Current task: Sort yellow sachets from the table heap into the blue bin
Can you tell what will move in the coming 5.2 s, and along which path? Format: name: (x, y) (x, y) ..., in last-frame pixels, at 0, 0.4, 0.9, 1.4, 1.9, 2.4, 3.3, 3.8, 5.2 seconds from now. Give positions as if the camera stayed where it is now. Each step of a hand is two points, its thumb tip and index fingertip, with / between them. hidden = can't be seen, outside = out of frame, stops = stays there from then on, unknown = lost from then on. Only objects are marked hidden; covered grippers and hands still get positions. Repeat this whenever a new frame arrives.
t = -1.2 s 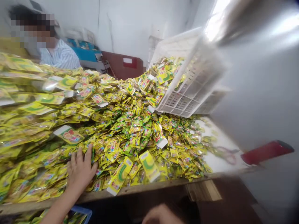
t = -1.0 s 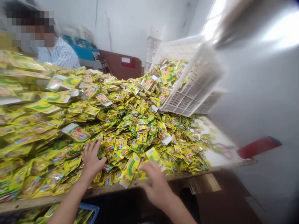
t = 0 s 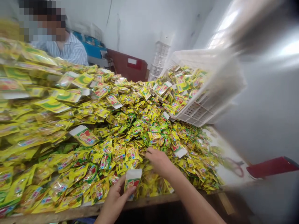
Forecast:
small yellow carton with white flap: (133, 183) (122, 188) (117, 185) (119, 179) (140, 177) (149, 179) (155, 175) (154, 175) (149, 183)
yellow-green sachet: hidden hidden hidden (142, 162) (154, 188) (161, 180) (159, 186) (158, 181) hidden
left hand: (134, 185)/(134, 173) (121, 190)/(119, 177) (117, 194)/(114, 180) (123, 192)/(121, 179) (151, 188)/(149, 179) (161, 191)/(160, 181) (162, 193)/(163, 189) (162, 188)/(163, 181) (157, 179)/(158, 173)
right hand: (153, 162)/(148, 160) (129, 155)/(132, 152) (131, 161)/(130, 152) (139, 161)/(137, 155) (162, 189)/(155, 185) (169, 183)/(165, 179) (166, 186)/(158, 183) (166, 184)/(159, 183) (166, 177)/(162, 175)

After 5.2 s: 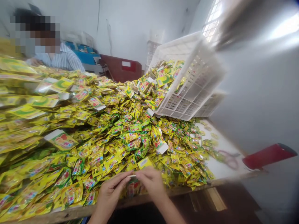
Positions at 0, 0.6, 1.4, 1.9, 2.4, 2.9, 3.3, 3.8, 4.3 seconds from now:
small yellow carton with white flap: (62, 140) (62, 140) (62, 140) (62, 140) (62, 140) (62, 140) (62, 140) (68, 141) (126, 183)
green sachet: hidden hidden hidden (135, 160) (127, 172) (126, 171) (117, 178) (114, 173) (125, 171)
left hand: (130, 179)/(133, 173) (130, 189)/(135, 183) unknown
right hand: (138, 176)/(135, 174) (139, 186)/(136, 180) (133, 133)/(133, 127) (135, 163)/(136, 156) (128, 173)/(131, 165) (128, 170)/(132, 171) (115, 180)/(121, 171) (112, 170)/(116, 168) (131, 171)/(126, 169)

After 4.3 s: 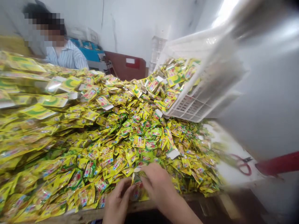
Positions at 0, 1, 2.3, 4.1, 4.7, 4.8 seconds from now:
yellow sachet: hidden hidden hidden (147, 142) (148, 169) (154, 166)
left hand: (134, 187)/(134, 182) (134, 194)/(134, 184) (133, 185)/(136, 179) unknown
right hand: (144, 177)/(139, 174) (133, 196)/(136, 192) (137, 180)/(137, 180) (143, 144)/(146, 141) (151, 172)/(153, 168) (155, 171)/(156, 166)

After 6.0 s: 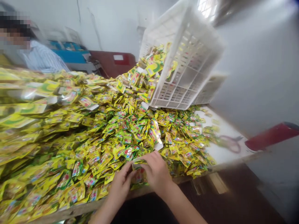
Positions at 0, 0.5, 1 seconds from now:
small yellow carton with white flap: (138, 173) (134, 169) (138, 173)
left hand: (137, 170)/(139, 161) (135, 174)/(136, 166) (135, 173)/(139, 168)
right hand: (144, 163)/(139, 161) (135, 171)/(134, 171) (140, 170)/(139, 168)

